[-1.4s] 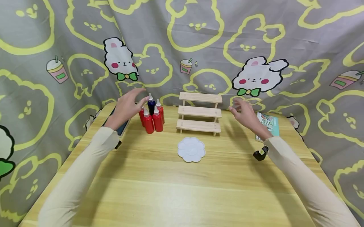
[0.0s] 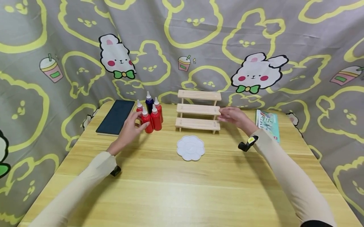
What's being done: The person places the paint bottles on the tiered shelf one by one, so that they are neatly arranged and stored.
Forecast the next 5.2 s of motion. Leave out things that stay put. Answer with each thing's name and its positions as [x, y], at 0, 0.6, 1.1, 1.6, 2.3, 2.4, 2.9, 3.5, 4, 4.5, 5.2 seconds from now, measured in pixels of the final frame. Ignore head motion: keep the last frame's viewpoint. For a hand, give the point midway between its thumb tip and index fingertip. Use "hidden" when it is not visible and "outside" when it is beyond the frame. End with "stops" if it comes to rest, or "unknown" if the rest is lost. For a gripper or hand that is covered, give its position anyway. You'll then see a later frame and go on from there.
red paint bottle: [147, 122] [148, 123] [147, 121] [150, 113] [157, 108] [157, 107] [159, 105] [164, 102] [167, 100] [171, 98] [174, 95]
left hand: [146, 118] [147, 120] [145, 117] [148, 108] [155, 103] [156, 102] [158, 99] [161, 95] [165, 92] [170, 90] [173, 87]

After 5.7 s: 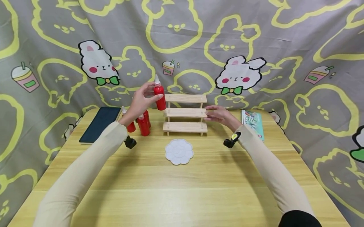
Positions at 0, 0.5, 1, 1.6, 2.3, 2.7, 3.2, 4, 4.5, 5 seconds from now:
red paint bottle: [160, 96] [164, 93] [169, 89] [179, 87] [191, 88] stops
left hand: [159, 88] [163, 85] [169, 81] [179, 79] [193, 80] [194, 82] [194, 81] [185, 79] [171, 88] [152, 97]

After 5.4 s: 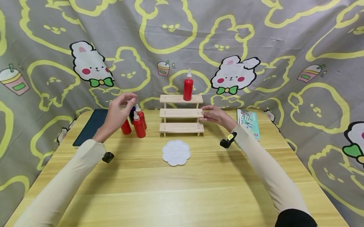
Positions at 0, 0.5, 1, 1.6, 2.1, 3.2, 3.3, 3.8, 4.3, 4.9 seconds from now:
red paint bottle: [125, 126] [125, 126] [125, 126] [125, 124] [118, 116] [136, 92] [138, 91] [145, 93] [150, 93] [155, 92]
left hand: [135, 99] [122, 102] [119, 108] [121, 118] [113, 111] [131, 85] [133, 85] [139, 85] [144, 85] [149, 85]

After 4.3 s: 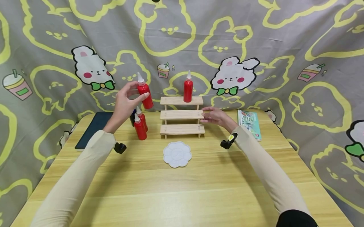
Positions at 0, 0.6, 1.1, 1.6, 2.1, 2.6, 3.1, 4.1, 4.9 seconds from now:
red paint bottle: [145, 94] [150, 93] [154, 93] [158, 93] [162, 92] [166, 91] [169, 91] [174, 90] [175, 90]
left hand: [144, 88] [148, 87] [153, 87] [158, 86] [163, 86] [166, 86] [169, 85] [175, 84] [176, 84]

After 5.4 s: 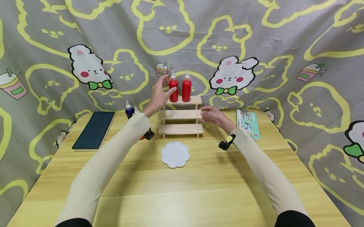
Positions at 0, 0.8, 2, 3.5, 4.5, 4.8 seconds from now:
red paint bottle: [139, 129] [139, 129] [138, 129] [138, 122] [140, 116] [142, 113]
left hand: [172, 81] [133, 92] [135, 124] [136, 118] [138, 110] [140, 109]

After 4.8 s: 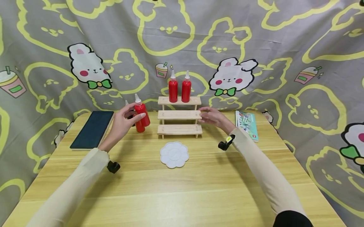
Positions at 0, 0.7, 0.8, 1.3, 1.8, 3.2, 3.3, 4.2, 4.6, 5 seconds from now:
red paint bottle: [142, 113] [146, 109] [147, 108] [150, 105] [155, 104] [180, 101] [182, 101] [187, 105] stops
left hand: [140, 108] [144, 104] [146, 104] [149, 101] [155, 99] [181, 96] [182, 96] [188, 101] stops

